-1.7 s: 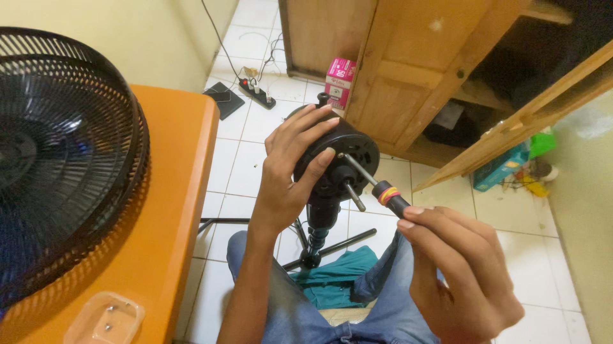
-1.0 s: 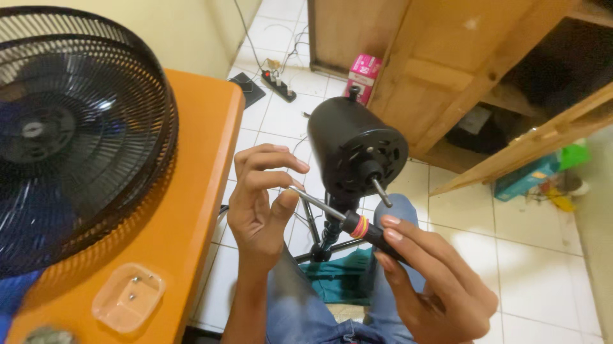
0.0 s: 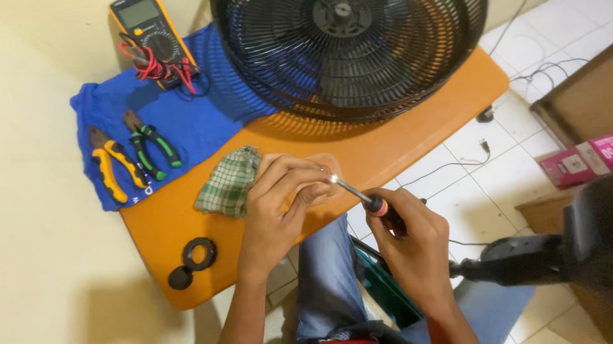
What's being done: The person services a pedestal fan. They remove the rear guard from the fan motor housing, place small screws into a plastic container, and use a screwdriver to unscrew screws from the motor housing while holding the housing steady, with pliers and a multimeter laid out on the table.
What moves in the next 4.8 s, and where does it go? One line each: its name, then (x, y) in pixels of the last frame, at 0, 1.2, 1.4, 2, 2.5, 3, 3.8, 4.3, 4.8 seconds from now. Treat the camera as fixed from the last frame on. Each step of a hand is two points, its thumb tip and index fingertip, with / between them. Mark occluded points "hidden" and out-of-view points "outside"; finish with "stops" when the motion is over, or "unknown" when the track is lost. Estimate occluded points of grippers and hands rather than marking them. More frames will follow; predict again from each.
black screwdriver with red and yellow band: (378, 205) (368, 193) (397, 206) (494, 310) outside outside outside (564, 335) (557, 320)
black fan motor housing: (594, 234) (594, 234) (594, 234) (594, 234) (594, 234) (594, 234) (610, 235) outside outside
small silver screw: hidden (322, 168) (361, 180) (474, 248) (534, 303) (547, 308) (548, 294) (553, 286) (561, 267)
left hand: (323, 186)/(320, 179) (329, 186)/(329, 175) (356, 190)/(356, 182) (463, 254)/(479, 240) (522, 304)/(546, 298) (578, 240)/outside (612, 224)/outside outside outside
right hand: (370, 211)/(372, 194) (351, 189)/(352, 174) (371, 197)/(374, 178) (465, 261)/(494, 246) (529, 312)/(563, 306) (539, 312)/(568, 315) (542, 298)/(566, 298) (547, 291)/(569, 294) (549, 276)/(582, 276)

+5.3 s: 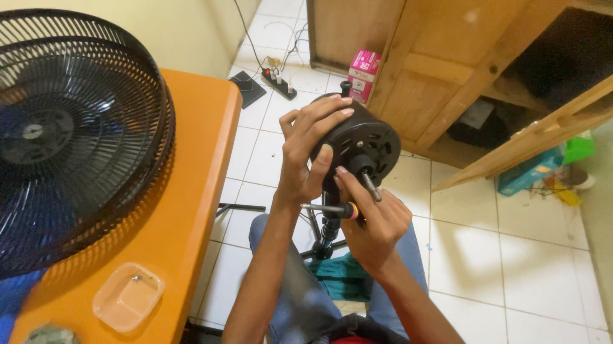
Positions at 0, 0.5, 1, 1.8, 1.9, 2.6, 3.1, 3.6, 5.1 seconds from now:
black screwdriver with red and yellow band: (351, 210) (343, 211) (345, 214) (342, 216) (343, 216) (351, 216) (354, 219) (356, 217) (356, 231)
black fan motor housing: (351, 142) (353, 142) (354, 143) (350, 142) (350, 142) (356, 143) (361, 146) (365, 146) (368, 146)
small silver screw: (336, 173) (338, 170) (339, 170) (335, 168) (336, 168) (341, 169) (345, 171) (351, 173) (354, 174)
left hand: (330, 144)/(347, 112) (331, 146)/(349, 114) (334, 146)/(349, 113) (301, 170)/(307, 115) (312, 191)/(296, 123) (330, 197)/(302, 133) (350, 174)/(306, 138) (353, 174)/(310, 141) (350, 186)/(315, 141)
right hand: (340, 182)/(343, 170) (339, 178)/(344, 166) (338, 179)/(347, 167) (341, 182)/(342, 166) (342, 181)/(342, 165) (347, 177)/(348, 167) (349, 179)/(353, 170) (345, 182)/(358, 171) (355, 190)/(364, 175)

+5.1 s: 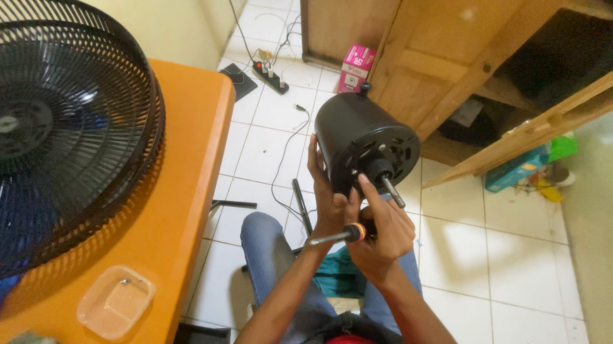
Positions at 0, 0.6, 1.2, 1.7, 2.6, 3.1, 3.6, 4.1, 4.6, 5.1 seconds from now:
black screwdriver with red and yellow band: (356, 232) (401, 231) (392, 222) (387, 226) (387, 227) (386, 228) (388, 226) (384, 223) stops
left hand: (350, 187)/(313, 139) (337, 201)/(312, 140) (338, 205)/(311, 141) (339, 204)/(311, 141) (339, 205)/(312, 142) (339, 207)/(312, 144) (339, 206)/(311, 142) stops
right hand: (355, 190)/(366, 175) (390, 237)/(407, 218) (383, 225)/(399, 209) (380, 229)/(395, 206) (387, 241)/(410, 234) (388, 247)/(415, 245) (390, 249)/(418, 239) (380, 255)/(412, 236) (375, 249)/(403, 240) (383, 243)/(412, 234)

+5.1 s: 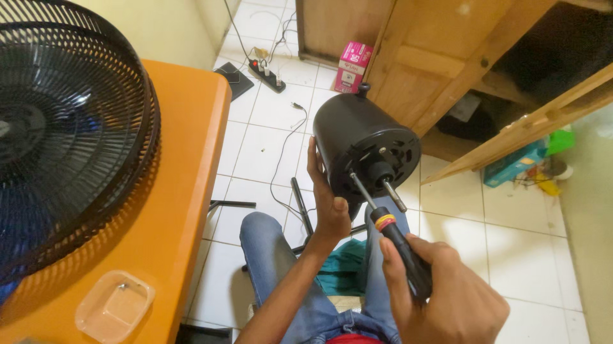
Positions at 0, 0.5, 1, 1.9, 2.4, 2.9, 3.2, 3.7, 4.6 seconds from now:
right hand: (387, 243)/(416, 234) (382, 243)/(410, 234) (379, 257)/(414, 235) (376, 243)/(405, 230) (389, 242)/(413, 229) (371, 256)/(394, 240) (381, 250)/(414, 222) (384, 250)/(415, 229) (380, 242)/(409, 231)

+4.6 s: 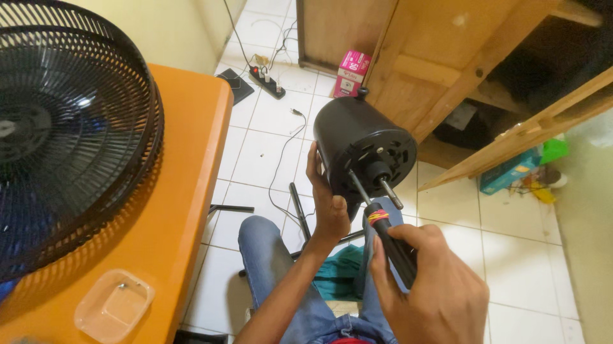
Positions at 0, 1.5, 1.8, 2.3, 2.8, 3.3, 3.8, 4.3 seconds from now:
black screwdriver with red and yellow band: (377, 217) (382, 220) (371, 235) (309, 243) (219, 268) (209, 252) stops
left hand: (337, 200)/(311, 144) (335, 202)/(308, 145) (313, 202)/(295, 145) (254, 224)/(257, 211) (167, 271)/(162, 265) (150, 298)/(142, 282) (162, 283)/(160, 274) (170, 275)/(168, 276)
right hand: (375, 242)/(404, 231) (379, 232)/(399, 226) (377, 252)/(390, 229) (319, 258)/(317, 227) (221, 285)/(201, 255) (203, 264)/(204, 251) (204, 260)/(199, 251) (201, 263)/(197, 255)

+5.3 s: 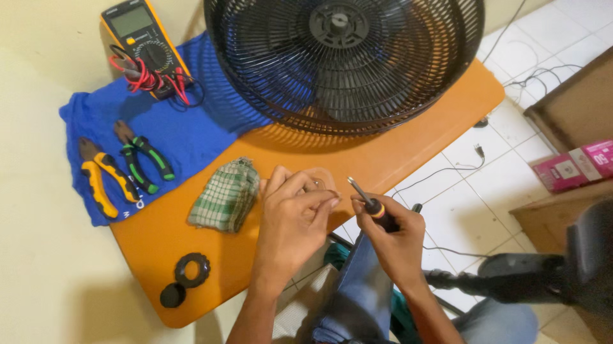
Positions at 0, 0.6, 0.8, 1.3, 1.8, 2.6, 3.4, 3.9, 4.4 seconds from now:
black screwdriver with red and yellow band: (375, 208) (466, 275) (504, 313) outside outside outside outside outside outside
black fan motor housing: (591, 253) (591, 253) (591, 253) (591, 253) (591, 253) (591, 253) (603, 254) (605, 253) (609, 256)
small silver screw: (339, 198) (426, 242) (470, 267) (569, 342) outside outside (594, 301) (590, 291) (609, 295)
left hand: (335, 202)/(337, 197) (419, 244)/(426, 230) (462, 271)/(477, 254) (559, 343)/(578, 331) outside outside outside outside outside
right hand: (357, 209)/(358, 199) (431, 248)/(439, 239) (463, 277)/(479, 270) outside outside outside (588, 312)/(597, 310) (586, 304)/(598, 300) (604, 308)/outside

